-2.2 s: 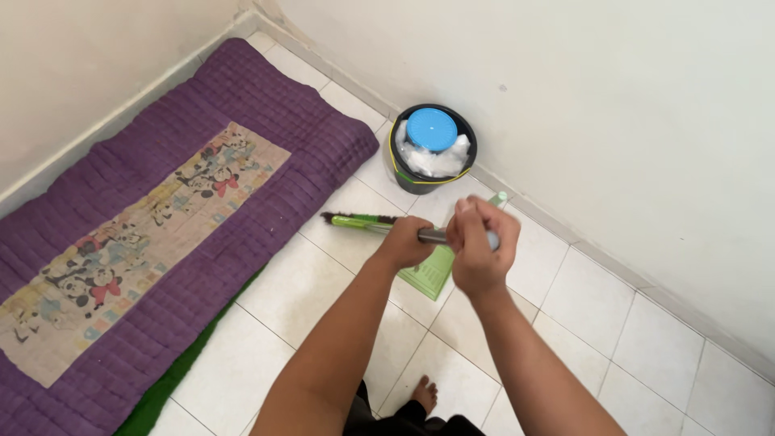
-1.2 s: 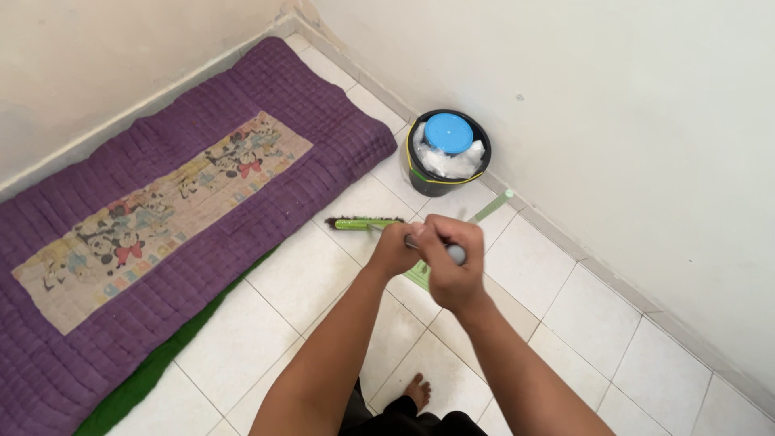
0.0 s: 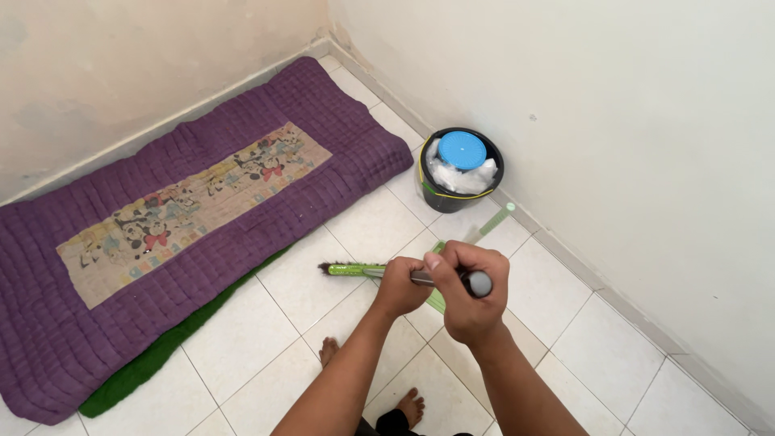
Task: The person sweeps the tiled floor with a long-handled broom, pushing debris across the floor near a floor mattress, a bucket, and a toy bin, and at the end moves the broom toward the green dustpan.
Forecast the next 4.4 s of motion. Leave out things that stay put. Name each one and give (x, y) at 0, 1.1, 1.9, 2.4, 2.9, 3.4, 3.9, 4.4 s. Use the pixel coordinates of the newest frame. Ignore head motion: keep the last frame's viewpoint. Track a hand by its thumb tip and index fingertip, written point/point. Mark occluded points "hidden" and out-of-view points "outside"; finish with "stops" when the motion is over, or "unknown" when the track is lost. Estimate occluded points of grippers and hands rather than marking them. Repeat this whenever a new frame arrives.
green broom with long grey handle: (380, 272) (306, 394) outside (347, 422) outside outside outside outside
left hand: (437, 271)/(425, 285) (419, 368)/(388, 371) (366, 390)/(357, 410) (419, 343)/(413, 360) (425, 364)/(410, 383) (416, 365)/(405, 389) (425, 371)/(419, 387) (424, 383)/(424, 383)
right hand: (435, 254)/(455, 287) (518, 394)/(429, 428) (386, 361)/(388, 409) (434, 313)/(443, 351) (438, 370)/(448, 391) (416, 379)/(421, 410) (414, 432)/outside outside

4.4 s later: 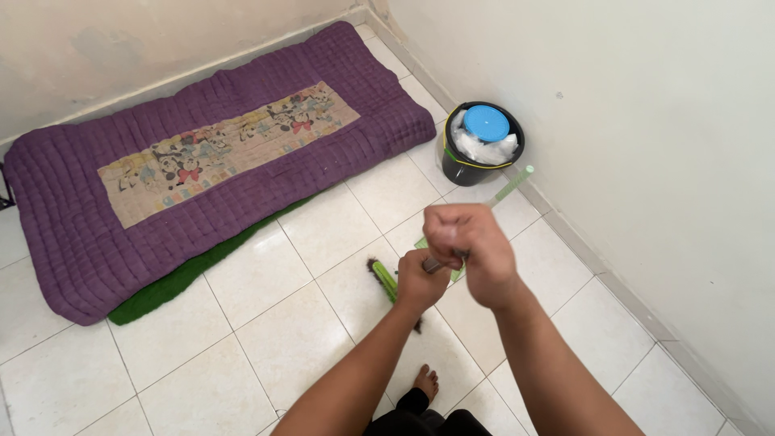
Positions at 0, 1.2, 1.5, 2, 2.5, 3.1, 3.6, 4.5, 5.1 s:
green broom with long grey handle: (395, 281) (395, 283) (398, 279) (433, 302) (446, 307) (408, 297) (283, 285) (363, 270) (330, 218)
left hand: (453, 263)/(452, 266) (455, 273)/(444, 284) (458, 277)/(452, 285) (511, 308)/(489, 319) (517, 306)/(499, 317) (492, 298)/(467, 302) (351, 267)/(348, 272) (416, 229)/(410, 236) (383, 228)/(377, 231)
right hand: (446, 229)/(457, 252) (484, 249)/(477, 273) (469, 271)/(470, 284) (722, 305)/(575, 306) (673, 308)/(586, 311) (633, 262)/(571, 291) (436, 213)/(406, 241) (399, 157)/(422, 192) (402, 208)/(412, 233)

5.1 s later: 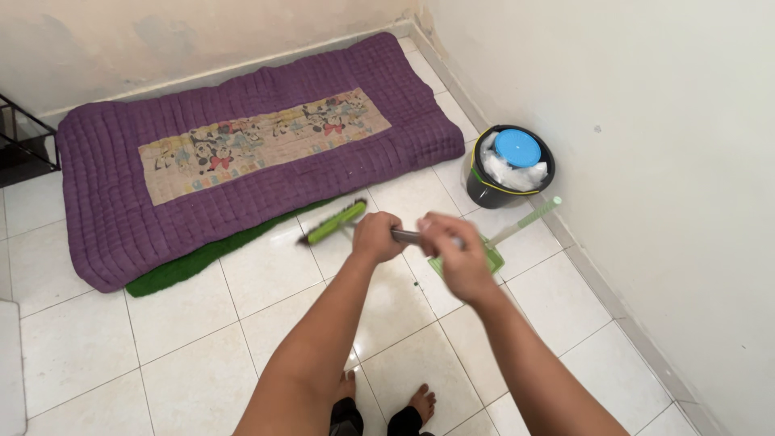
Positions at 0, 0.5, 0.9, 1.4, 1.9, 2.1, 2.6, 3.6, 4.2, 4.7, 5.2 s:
green broom with long grey handle: (352, 224) (391, 260) (427, 325) (438, 248) (453, 288) (463, 310) (441, 335) (462, 311) (224, 344) (19, 434) outside
left hand: (404, 242)/(397, 244) (441, 269)/(437, 270) (493, 298)/(477, 298) (479, 264)/(479, 260) (498, 289)/(494, 288) (519, 303)/(508, 304) (506, 310)/(485, 323) (524, 280)/(502, 291) (339, 287)/(311, 314) (167, 323)/(153, 353) (21, 355)/(22, 380)
right hand: (423, 224)/(430, 251) (486, 232)/(486, 261) (557, 236)/(560, 274) (543, 257)/(545, 281) (568, 260)/(577, 288) (599, 261)/(614, 299) (664, 286)/(604, 302) (664, 245)/(602, 275) (336, 195)/(350, 246) (17, 261)/(56, 299) outside

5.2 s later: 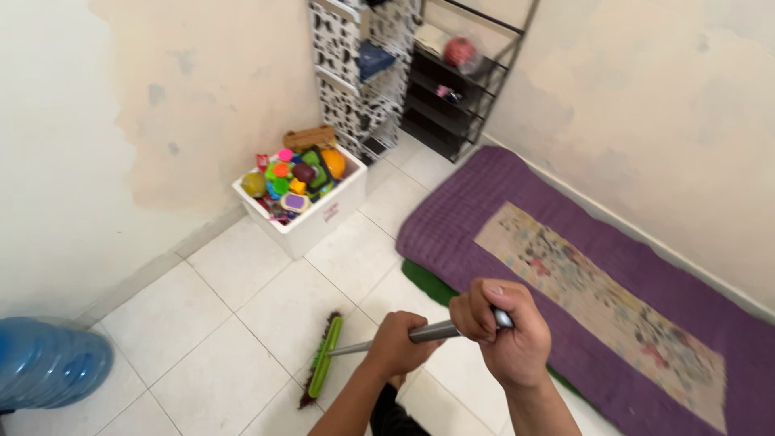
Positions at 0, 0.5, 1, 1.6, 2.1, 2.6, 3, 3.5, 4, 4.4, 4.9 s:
green broom with long grey handle: (364, 346) (385, 235) (428, 111) (415, 36) (436, 36) (442, 83) (420, 75) (413, 94) (418, 126) (412, 140) (390, 155)
left hand: (444, 339)/(425, 348) (456, 252)/(433, 255) (472, 163)/(452, 167) (456, 75)/(442, 92) (454, 81)/(439, 86) (451, 138)/(441, 131) (447, 125)/(438, 128) (449, 127)/(443, 136) (449, 165)/(441, 164) (453, 165)/(446, 174) (442, 182)/(435, 182)
right hand: (498, 286)/(498, 327) (507, 168)/(505, 203) (516, 56)/(486, 102) outside/(480, 26) (418, 34)/(441, 37) (432, 78)/(437, 93) (456, 37)/(450, 64) (456, 44)/(453, 66) (453, 103)/(446, 123) (480, 97)/(470, 120) (472, 95)/(459, 125)

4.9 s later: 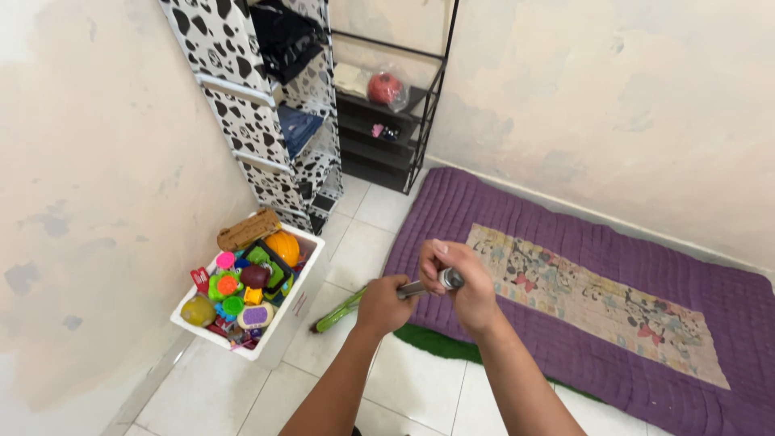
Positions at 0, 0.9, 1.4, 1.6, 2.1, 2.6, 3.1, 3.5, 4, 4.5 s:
green broom with long grey handle: (357, 304) (295, 355) (305, 417) (306, 407) (343, 364) (384, 403) outside (490, 434) outside outside
left hand: (420, 293)/(412, 293) (375, 360)/(363, 365) (407, 419)/(393, 427) (401, 404)/(387, 419) (398, 383)/(389, 387) (456, 418)/(436, 419) (453, 429)/(468, 419) (495, 430)/(487, 423) (477, 435)/outside outside
right hand: (445, 244)/(439, 277) (377, 352)/(362, 380) (405, 399)/outside outside (428, 421)/outside (496, 434)/outside outside outside outside outside

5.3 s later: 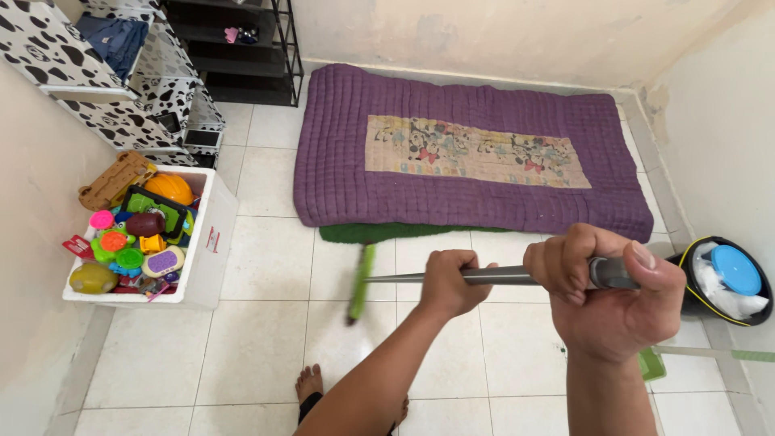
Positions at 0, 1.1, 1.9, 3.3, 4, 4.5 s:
green broom with long grey handle: (415, 277) (451, 288) (455, 304) (477, 220) (473, 213) (477, 235)
left hand: (495, 271)/(471, 289) (507, 264)/(494, 277) (513, 285)/(498, 299) (520, 237)/(513, 245) (533, 259)/(500, 258) (513, 275)/(504, 278)
right hand: (644, 253)/(591, 293) (574, 230)/(573, 256) (594, 268)/(577, 296) (550, 167)/(558, 193) (709, 180)/(628, 224) (665, 239)/(632, 261)

